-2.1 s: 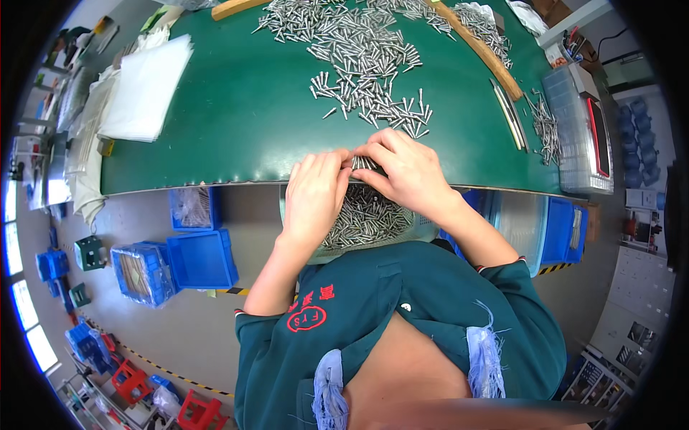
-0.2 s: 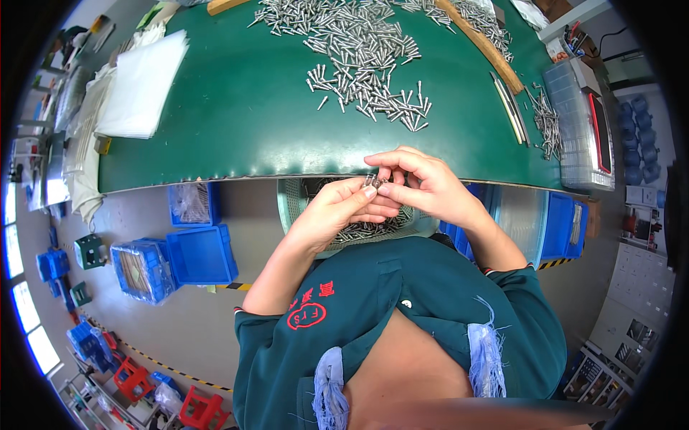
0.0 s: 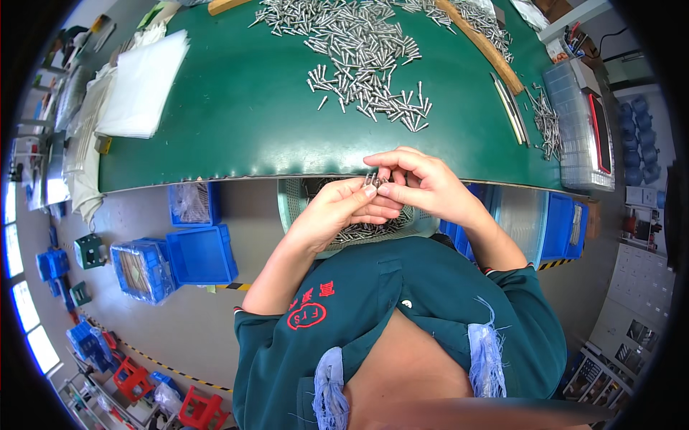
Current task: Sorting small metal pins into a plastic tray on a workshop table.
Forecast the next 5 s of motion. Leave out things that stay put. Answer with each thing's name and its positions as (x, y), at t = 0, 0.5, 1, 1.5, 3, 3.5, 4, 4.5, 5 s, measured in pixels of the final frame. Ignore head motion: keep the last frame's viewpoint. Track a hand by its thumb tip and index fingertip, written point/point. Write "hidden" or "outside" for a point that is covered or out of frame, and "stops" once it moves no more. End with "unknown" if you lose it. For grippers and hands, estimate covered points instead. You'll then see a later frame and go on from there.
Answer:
bunch of metal pins: (375, 181) (374, 178) (381, 181) (382, 208) hidden hidden hidden hidden hidden
bunch of metal pins: (319, 80) (319, 80) (319, 80) (319, 80) (319, 80) (319, 80) (298, 91) (355, 141) (353, 152)
left hand: (372, 182)/(389, 189) (371, 181)/(389, 191) (376, 193)/(388, 184) (341, 151)/(352, 133) (317, 80)/(312, 79) (280, 79)/(287, 66) (295, 100)/(302, 82) (346, 152)/(340, 139) (345, 157)/(338, 148)
right hand: (384, 190)/(367, 162) (382, 189)/(364, 161) (386, 169)/(375, 168) (382, 193)/(369, 197) (387, 152)/(383, 146) (385, 153)/(382, 147) (385, 154)/(382, 149) (367, 160)/(367, 137) (376, 161)/(371, 142)

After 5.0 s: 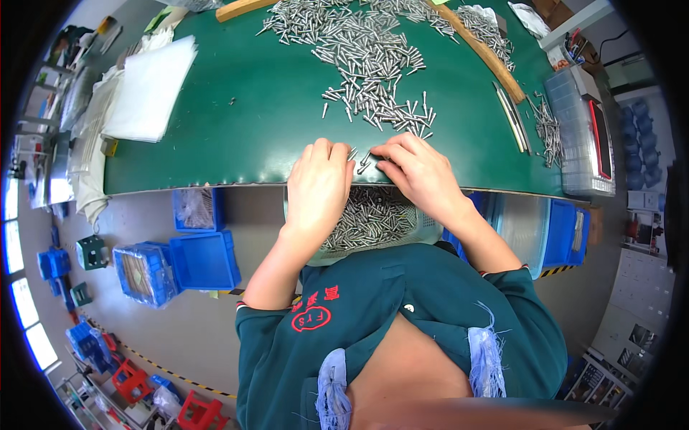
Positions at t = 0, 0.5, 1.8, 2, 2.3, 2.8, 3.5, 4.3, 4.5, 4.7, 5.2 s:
bunch of metal pins: (360, 160) (366, 160) (383, 187) (388, 189) (387, 186) (384, 189) (380, 197) (397, 180) (399, 177) (376, 211) hidden
left hand: (350, 165)/(344, 156) (355, 169)/(352, 157) (375, 188)/(392, 191) (380, 184)/(395, 192) (385, 187)/(398, 195) (384, 191)/(396, 196) (381, 197)/(392, 202) (387, 208)/(399, 205) (370, 197)/(383, 192) (340, 169)/(351, 163) (272, 130)/(276, 106)
right hand: (381, 169)/(377, 151) (377, 172)/(374, 150) (387, 197)/(382, 181) (388, 204)/(383, 181) (391, 198)/(382, 173) (397, 192)/(380, 169) (395, 201)/(375, 173) (399, 167)/(387, 174) (402, 163)/(388, 171) (383, 204)/(371, 203) (394, 162)/(390, 151)

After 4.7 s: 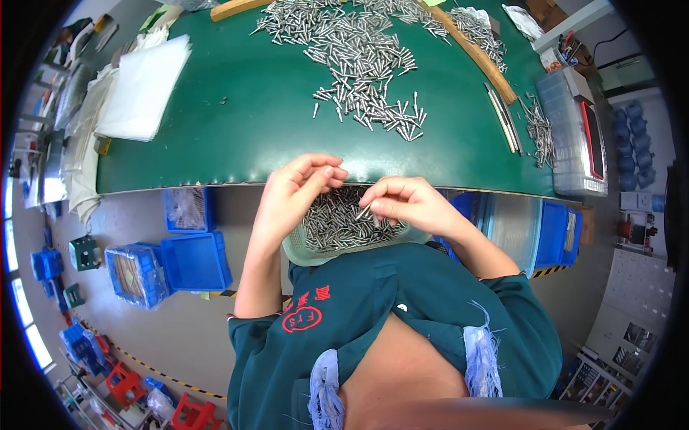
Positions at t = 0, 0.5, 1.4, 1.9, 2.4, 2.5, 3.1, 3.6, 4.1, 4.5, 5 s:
bunch of metal pins: hidden hidden (337, 128) (329, 129) (351, 144) (357, 154) (364, 153) hidden hidden hidden (353, 159)
single metal pin: hidden hidden hidden hidden hidden hidden (361, 137) (472, 51) hidden hidden hidden
left hand: (330, 170)/(341, 164) (263, 131)/(267, 107) (322, 117)/(317, 108) (310, 118)/(317, 111) (330, 151)/(334, 140) (335, 160)/(339, 149) (354, 163)/(356, 145) (371, 162)/(371, 151) (370, 164)/(370, 156) (355, 168)/(358, 158) (349, 140)/(356, 125)
right hand: (373, 205)/(361, 204) (384, 163)/(380, 152) (354, 143)/(348, 125) (357, 143)/(369, 135) (351, 160)/(355, 139) (355, 169)/(360, 146) (372, 141)/(367, 129) (475, 60)/(477, 52) (482, 41)/(478, 35) (385, 136)/(379, 126) (381, 147)/(380, 139)

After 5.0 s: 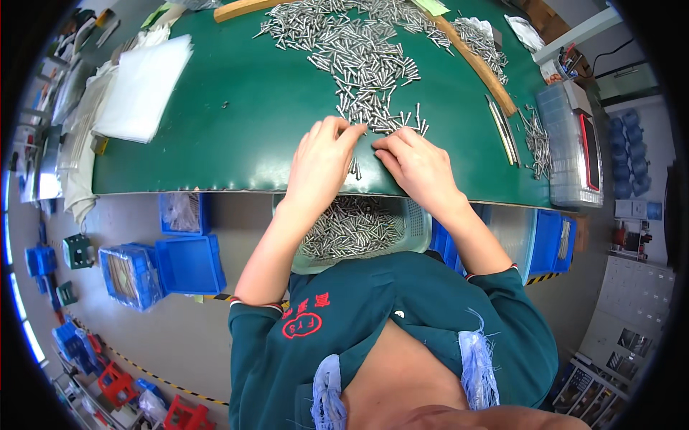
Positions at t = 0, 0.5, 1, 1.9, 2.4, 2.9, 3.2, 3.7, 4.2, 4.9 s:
bunch of metal pins: (354, 168) (356, 165) (358, 169) (372, 189) (372, 201) (371, 201) (370, 200) (390, 187) (375, 214) hidden
left hand: (351, 148)/(358, 133) (336, 173)/(335, 161) (344, 180)/(339, 166) (355, 197)/(373, 202) (373, 203)/(385, 206) (371, 204)/(383, 208) (369, 204)/(382, 211) (369, 214)/(382, 199) (340, 178)/(351, 165) (392, 148)/(398, 134)
right hand: (383, 156)/(381, 148) (373, 182)/(366, 155) (363, 184)/(363, 159) (370, 194)/(369, 180) (385, 207)/(367, 182) (382, 210)/(366, 170) (380, 209)/(365, 174) (396, 171)/(383, 171) (389, 197)/(376, 199) (421, 151)/(420, 141)

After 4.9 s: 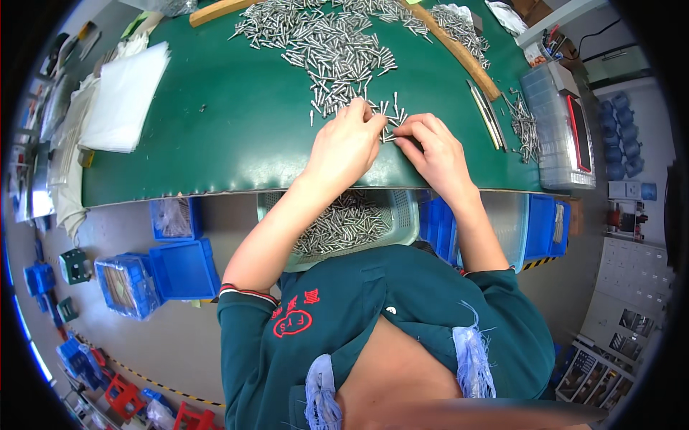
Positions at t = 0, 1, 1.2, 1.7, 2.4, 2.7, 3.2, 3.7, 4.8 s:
bunch of metal pins: (386, 130) (350, 160) (349, 160) (349, 163) (353, 189) (355, 185) (360, 192) (361, 193) (366, 172)
left hand: (372, 140)/(378, 125) (335, 171)/(338, 157) (324, 162)/(319, 156) (332, 172)/(330, 159) (341, 187)/(363, 193) (351, 188)/(368, 196) (356, 195)/(372, 197) (356, 196)/(373, 198) (220, 251)/(238, 235)
right hand: (402, 141)/(400, 131) (364, 167)/(359, 155) (362, 170)/(359, 158) (348, 174)/(351, 154) (357, 195)/(353, 182) (367, 193)/(353, 174) (369, 198)/(355, 167) (371, 197)/(352, 171) (371, 163)/(358, 169)

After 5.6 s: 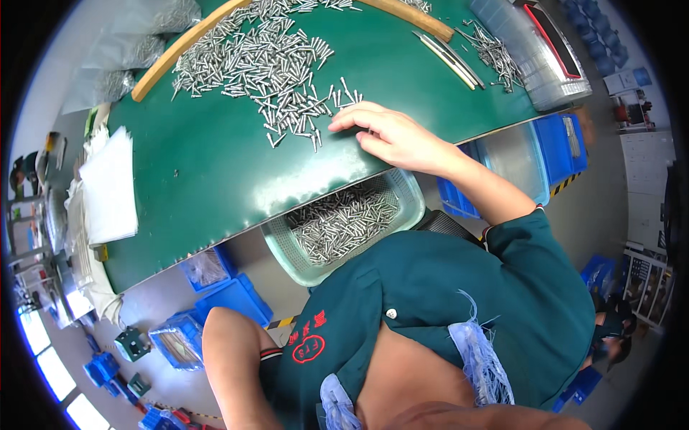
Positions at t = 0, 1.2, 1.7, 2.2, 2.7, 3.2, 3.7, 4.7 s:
bunch of metal pins: hidden (343, 129) (330, 154) (336, 156) (329, 161) (339, 159) (350, 182) (353, 189)
left hand: outside (306, 165)/(291, 155) (324, 167)/(317, 152) (332, 166)/(329, 151) (319, 173)/(311, 165) (325, 175)/(318, 166) (338, 193)/(360, 188) (347, 191)/(369, 192)
right hand: (364, 137)/(338, 126) (356, 133)/(353, 123) (347, 152)/(341, 144) (362, 163)/(364, 153) (344, 171)/(336, 153) (346, 174)/(341, 154) (354, 183)/(346, 173) (359, 195)/(334, 166)

